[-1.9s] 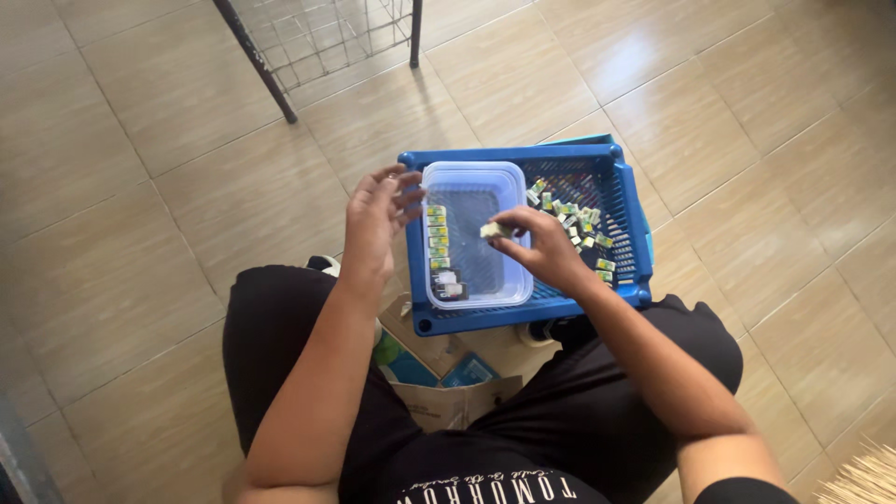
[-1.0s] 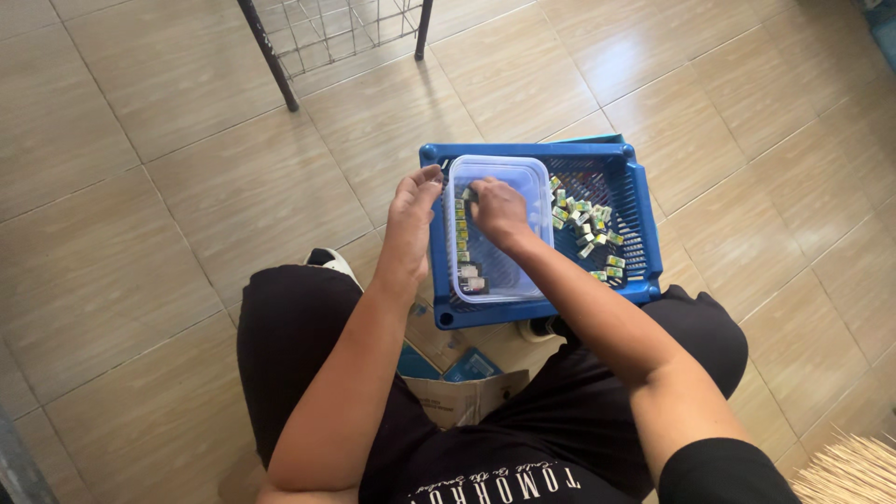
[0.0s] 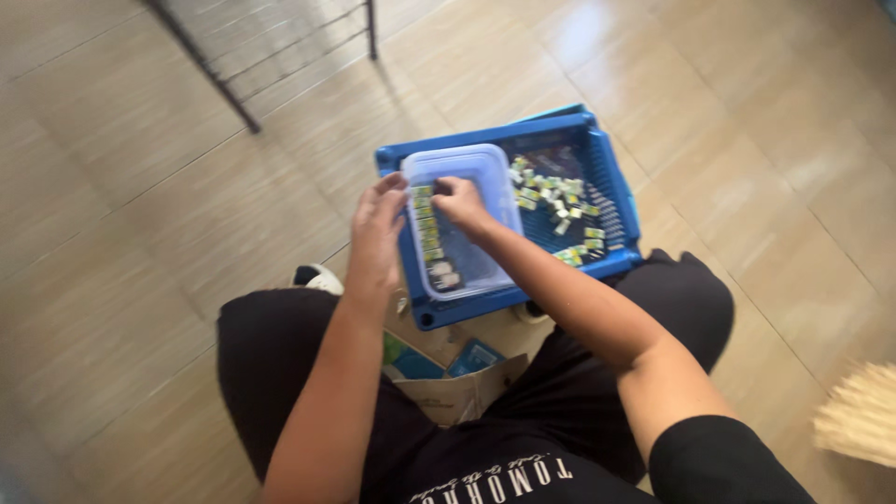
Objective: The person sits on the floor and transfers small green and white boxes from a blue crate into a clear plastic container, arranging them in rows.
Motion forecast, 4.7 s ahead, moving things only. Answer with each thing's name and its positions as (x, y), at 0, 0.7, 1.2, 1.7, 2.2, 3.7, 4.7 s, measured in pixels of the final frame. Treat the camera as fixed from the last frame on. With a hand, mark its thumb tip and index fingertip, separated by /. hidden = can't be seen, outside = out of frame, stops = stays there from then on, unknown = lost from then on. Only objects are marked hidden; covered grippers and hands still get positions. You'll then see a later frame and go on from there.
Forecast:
small stack of green and white boxes: hidden hidden (540, 201) (545, 195) (477, 239) (487, 239) (484, 254)
left hand: (395, 192)/(398, 175) (434, 206)/(441, 196) (444, 208)/(450, 199) (459, 220)/(471, 215) (456, 223)/(484, 227) (461, 233)/(477, 228) (462, 227)/(486, 243)
right hand: (431, 197)/(429, 182) (535, 211)/(552, 182) (534, 218)/(538, 193) (548, 210)/(550, 186) (482, 253)/(489, 223) (496, 248)/(491, 220) (495, 266)/(475, 239)

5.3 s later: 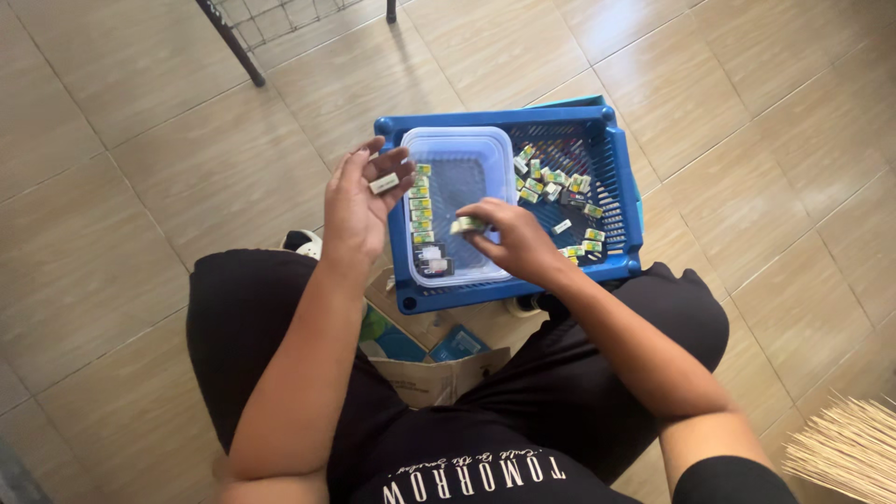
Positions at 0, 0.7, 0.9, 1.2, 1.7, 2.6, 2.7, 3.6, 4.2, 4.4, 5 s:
small stack of green and white boxes: (466, 225) (424, 217) (421, 222) (422, 221) (423, 212) stops
small green and white box: (384, 182) (379, 174) (380, 175) (383, 174) (384, 175) (420, 173) (433, 179) (417, 184) stops
left hand: (361, 153)/(379, 142) (357, 147)/(370, 137) (360, 148)/(372, 137) (362, 148)/(375, 138) (364, 149)/(376, 138) (401, 155)/(403, 145) (379, 148)/(369, 130) (398, 154)/(406, 141) (441, 172)/(449, 166) stops
right hand: (467, 238)/(459, 216) (427, 230)/(420, 213) (420, 236)/(415, 218) (422, 231)/(417, 214) (425, 219)/(423, 207) (432, 185)/(429, 169) (435, 188)/(432, 178) (487, 178)/(486, 159) (520, 207)/(543, 153) (519, 207)/(534, 162) (517, 209)/(536, 165)

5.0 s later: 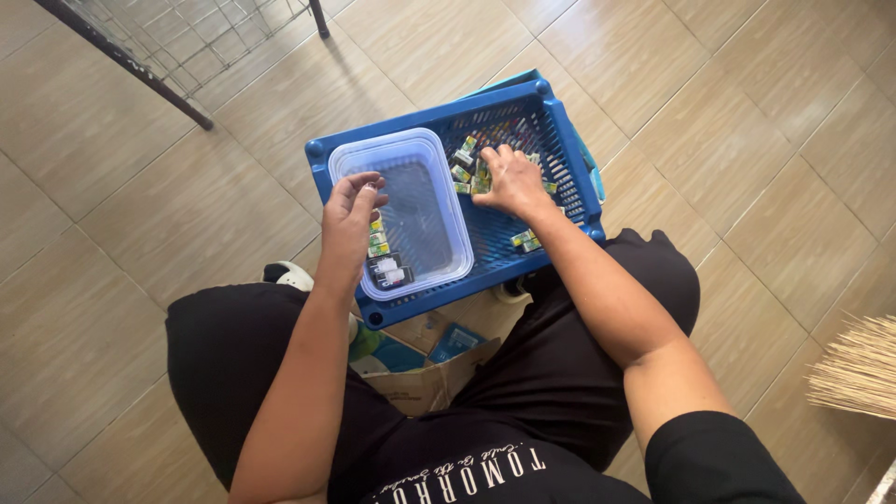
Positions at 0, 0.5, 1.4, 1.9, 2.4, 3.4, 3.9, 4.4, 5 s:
handful of green and white boxes: (482, 175) (491, 165) (419, 228) (415, 231) (407, 227) (287, 192) (283, 194) (293, 193) (347, 197)
small green and white box: hidden hidden hidden (434, 210) (428, 211) (370, 202) (371, 190) (368, 195) hidden
left hand: (369, 186)/(378, 176) (385, 191)/(393, 181) (400, 208)/(426, 202) (396, 210)/(423, 203) (385, 206)/(411, 198) (255, 178)/(275, 161) (251, 181)/(272, 163) (261, 177)/(283, 161) (323, 181)/(344, 169)
right hand: (475, 201)/(485, 153) (478, 189)/(492, 145) (434, 245)/(423, 212) (445, 225)/(440, 203) (428, 229)/(436, 209) (370, 211)/(372, 200) (377, 191)/(373, 179) (378, 194)/(364, 184) (351, 217)/(334, 191)

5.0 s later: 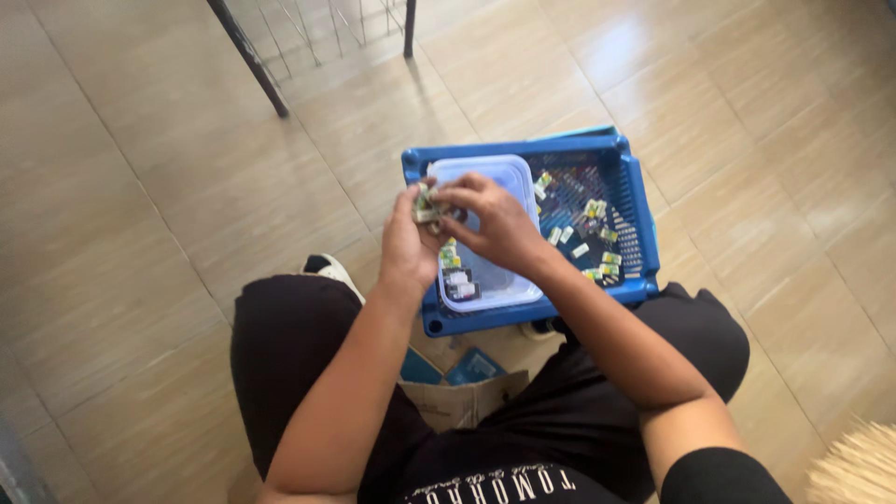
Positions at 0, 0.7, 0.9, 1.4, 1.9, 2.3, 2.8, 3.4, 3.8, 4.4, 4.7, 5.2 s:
small green and white box: hidden hidden (452, 222) (459, 214) (464, 215) (467, 216) (467, 216) (467, 215) (471, 216) (473, 214) (498, 196) (492, 201)
right hand: (441, 225)/(432, 199) (446, 242)/(446, 221) (454, 233)/(450, 214) (472, 215)/(460, 198) (475, 222)/(467, 205) (478, 224)/(471, 207) (479, 224)/(473, 207) (478, 224)/(473, 207) (481, 222)/(474, 207) (485, 220)/(478, 207) (509, 203)/(504, 189) (504, 207)/(499, 192)

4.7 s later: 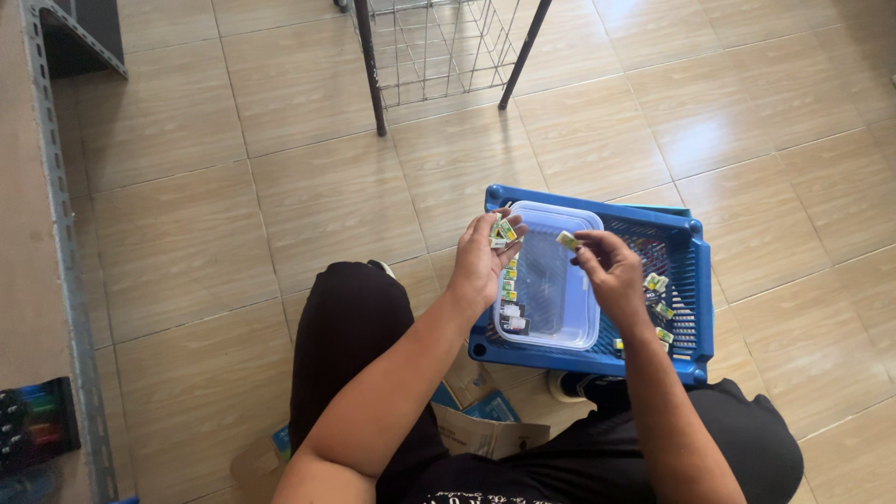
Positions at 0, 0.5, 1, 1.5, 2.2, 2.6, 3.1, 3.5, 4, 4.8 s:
handful of green and white boxes: (503, 232) (502, 232) (502, 232) (501, 233) (479, 214) (481, 217) (483, 218) (485, 220) (506, 235) (492, 230)
small green and white box: (568, 241) (562, 244) (553, 247) (551, 249) (532, 235) (512, 231) (510, 233) hidden hidden hidden
small green and white box: hidden hidden hidden hidden (489, 210) (489, 214) (492, 214) (494, 216) (522, 233) (516, 284)
left hand: (492, 216)/(506, 213) (491, 216)/(506, 212) (490, 216)/(505, 212) (490, 216)/(505, 212) (465, 197)/(482, 193) (466, 200)/(482, 194) (470, 201)/(487, 197) (473, 203)/(489, 199) (498, 218)/(516, 217) (487, 213)/(499, 209)
right hand: (578, 249)/(575, 235) (573, 252)/(571, 237) (564, 255)/(561, 242) (561, 257)/(557, 244) (543, 241)/(540, 229) (519, 236)/(519, 227) (528, 238)/(526, 226) (517, 246)/(518, 227) (542, 254)/(541, 231) (521, 295)/(515, 277)

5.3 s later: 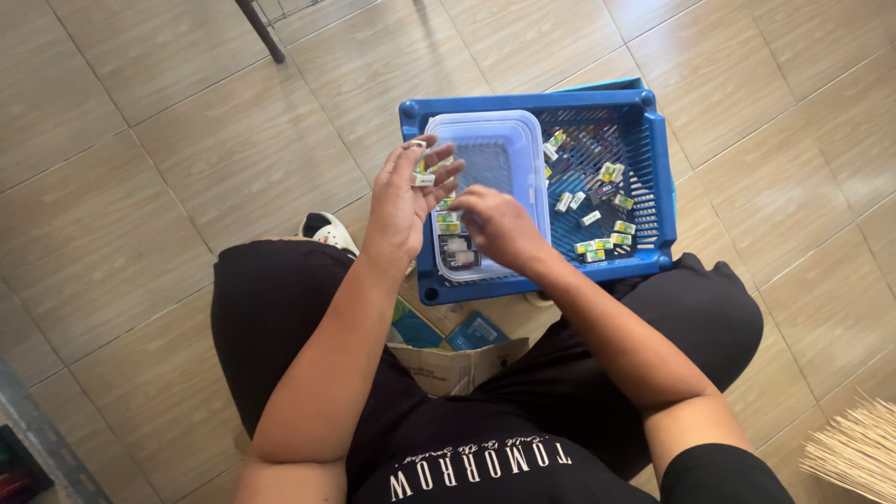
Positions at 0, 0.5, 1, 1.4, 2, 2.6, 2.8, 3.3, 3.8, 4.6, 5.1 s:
handful of green and white boxes: (421, 168) (449, 199) hidden hidden hidden hidden hidden hidden hidden hidden hidden
small green and white box: hidden (467, 184) (450, 206) (451, 207) (454, 208) (446, 205) (446, 205) (446, 205) (446, 205) hidden hidden
small green and white box: hidden hidden hidden hidden hidden hidden (435, 184) (454, 179) (446, 192) hidden hidden
left hand: (415, 147)/(432, 139) (455, 176)/(463, 200) (439, 159)/(431, 149) (447, 157)/(443, 166) (452, 161)/(446, 167) (443, 158)/(454, 169) (424, 153)/(447, 157) (420, 143)/(422, 132) (437, 156)/(431, 140) (461, 162)/(464, 139) (468, 161)/(477, 143)
right hand: (466, 216)/(451, 206) (472, 198)/(466, 163) (461, 212)/(457, 200) (460, 215)/(450, 201) (453, 209)/(451, 200) (457, 216)/(447, 196) (477, 179)/(478, 159) (466, 190)/(460, 174) (457, 208)/(449, 193) (573, 208)/(585, 195) (551, 198)/(561, 189)

